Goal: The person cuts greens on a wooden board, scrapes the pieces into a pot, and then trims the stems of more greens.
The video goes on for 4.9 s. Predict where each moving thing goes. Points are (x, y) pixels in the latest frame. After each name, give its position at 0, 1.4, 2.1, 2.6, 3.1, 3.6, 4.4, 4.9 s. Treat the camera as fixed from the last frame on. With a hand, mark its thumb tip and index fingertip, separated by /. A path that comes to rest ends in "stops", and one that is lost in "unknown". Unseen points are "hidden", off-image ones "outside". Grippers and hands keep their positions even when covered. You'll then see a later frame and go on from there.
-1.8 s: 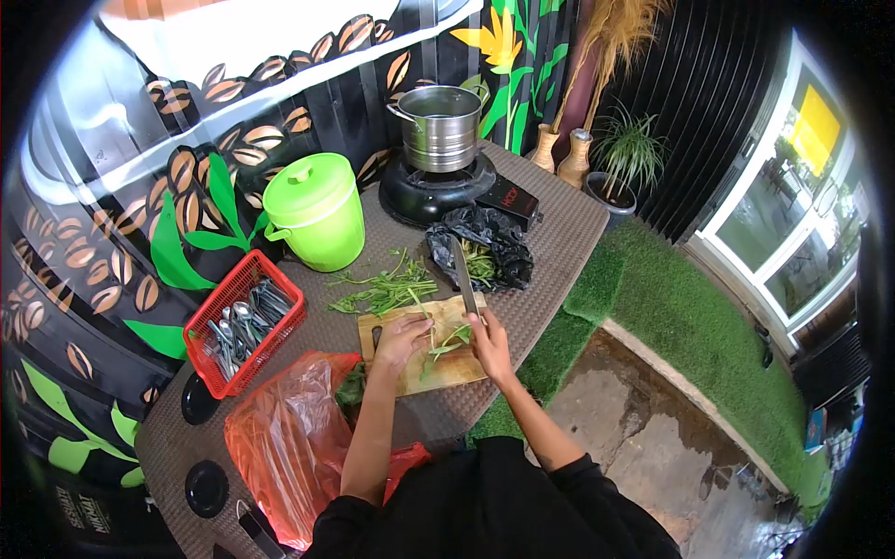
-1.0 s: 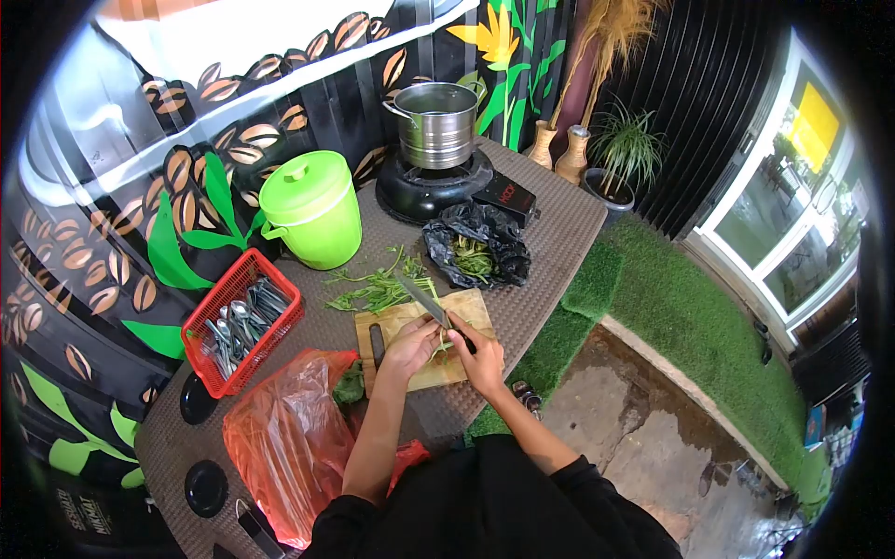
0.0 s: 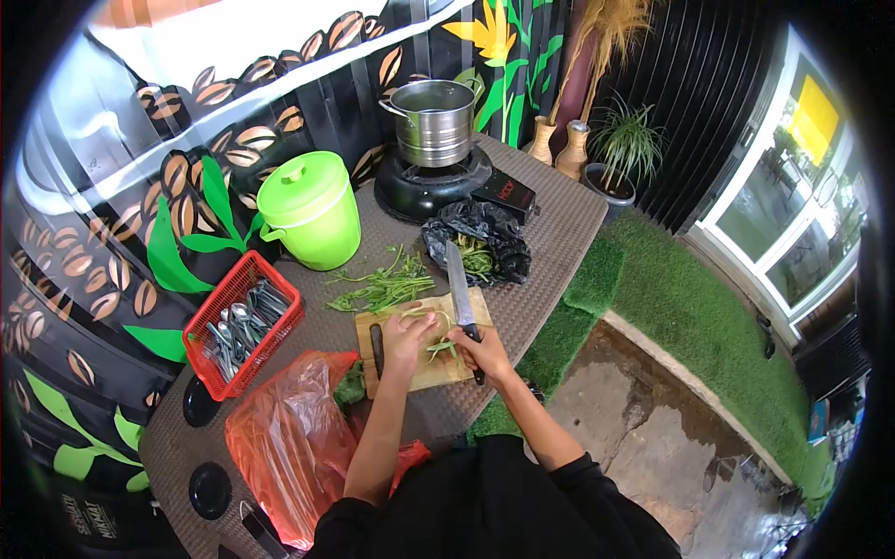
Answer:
kitchen knife with black handle: (463, 307) (449, 299) (449, 307) (450, 304) (461, 307) (463, 309) (457, 338) (493, 329)
leafy green stalk: (427, 310) (438, 316) (431, 324) (441, 322) (423, 322) (419, 324) (399, 331) (417, 323)
left hand: (429, 312)/(420, 302) (435, 313)/(439, 308) (443, 317)/(442, 314) (438, 309)/(440, 308) (429, 310)/(434, 304) (434, 316)/(436, 312) (422, 328)/(417, 327) (428, 330)/(417, 342)
right hand: (452, 330)/(456, 337) (466, 315)/(453, 303) (465, 319)/(449, 313) (463, 327)/(455, 312) (475, 321)/(465, 336) (475, 321)/(461, 328) (469, 330)/(449, 347) (498, 339)/(503, 331)

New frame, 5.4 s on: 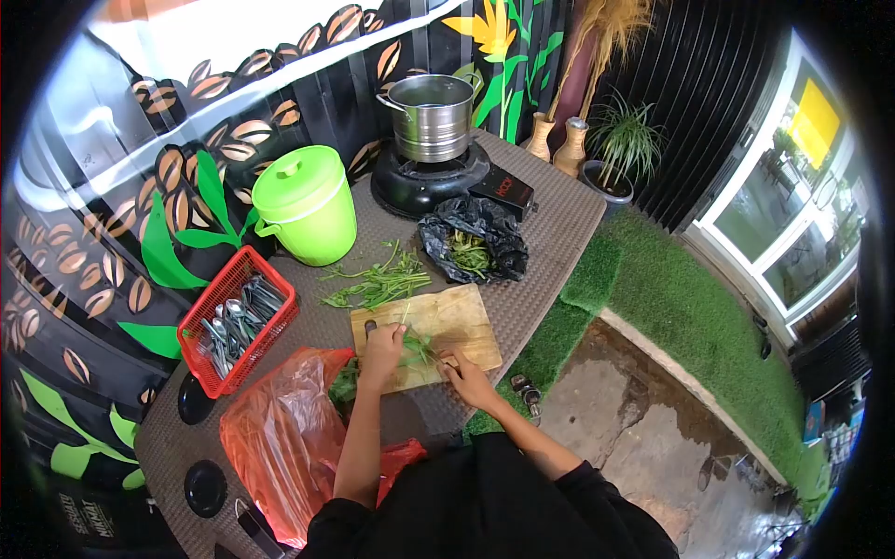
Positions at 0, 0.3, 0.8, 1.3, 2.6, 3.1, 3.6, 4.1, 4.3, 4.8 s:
kitchen knife with black handle: (436, 355) (454, 350) (439, 359) (476, 345) (462, 337) (462, 331) (459, 337) stops
leafy green stalk: (404, 319) (416, 328) (419, 326) (448, 338) hidden (449, 338) stops
left hand: (406, 324)/(399, 334) (416, 335)/(410, 328) (415, 326)/(416, 318) (451, 333)/(450, 329) unknown
right hand: (448, 362)/(447, 350) (461, 363)/(468, 351) (449, 370)/(452, 355) (481, 363)/(486, 348) (467, 364)/(474, 343) (467, 359)/(473, 341) (463, 369)/(470, 350) (461, 358)/(470, 336) (468, 358)/(473, 337) (464, 365)/(471, 344)

